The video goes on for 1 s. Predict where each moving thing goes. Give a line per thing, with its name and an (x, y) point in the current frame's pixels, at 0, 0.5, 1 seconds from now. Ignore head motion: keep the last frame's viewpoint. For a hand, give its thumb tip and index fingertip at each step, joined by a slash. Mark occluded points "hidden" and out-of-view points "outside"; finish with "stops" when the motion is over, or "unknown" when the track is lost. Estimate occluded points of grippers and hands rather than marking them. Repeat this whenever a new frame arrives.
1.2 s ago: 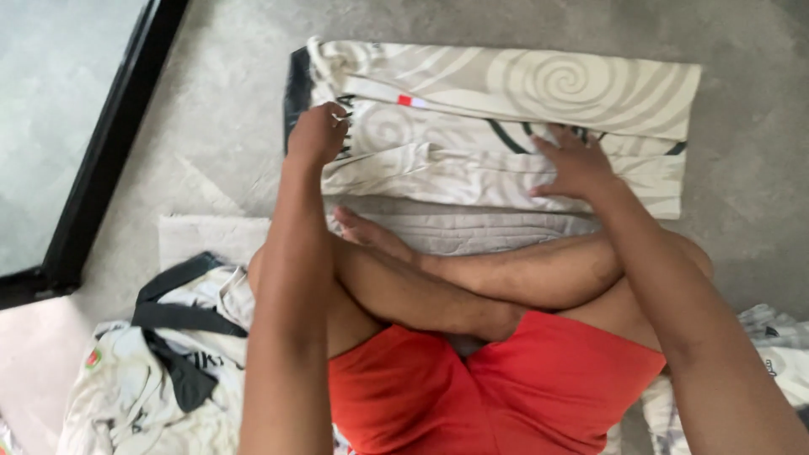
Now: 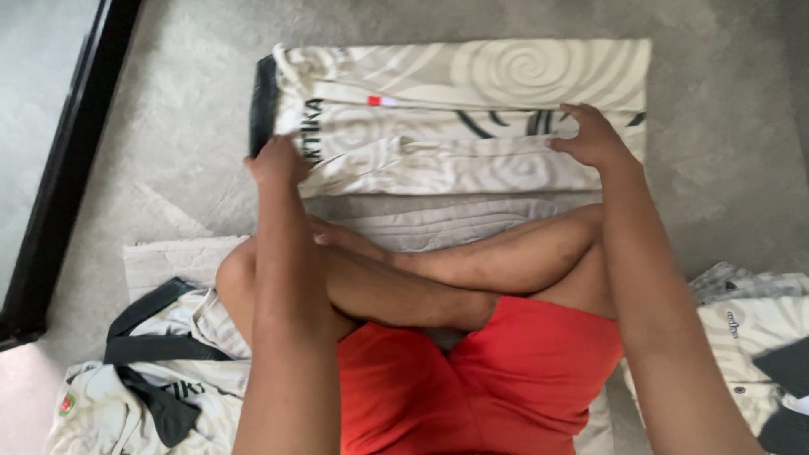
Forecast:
cream swirl-patterned jersey with black collar: (455, 119) (423, 123) (438, 117)
left hand: (304, 159)/(289, 146) (461, 142)/(466, 129) (579, 133)/(578, 106)
right hand: (546, 143)/(562, 108) (602, 134)/(625, 112) (612, 132)/(617, 121)

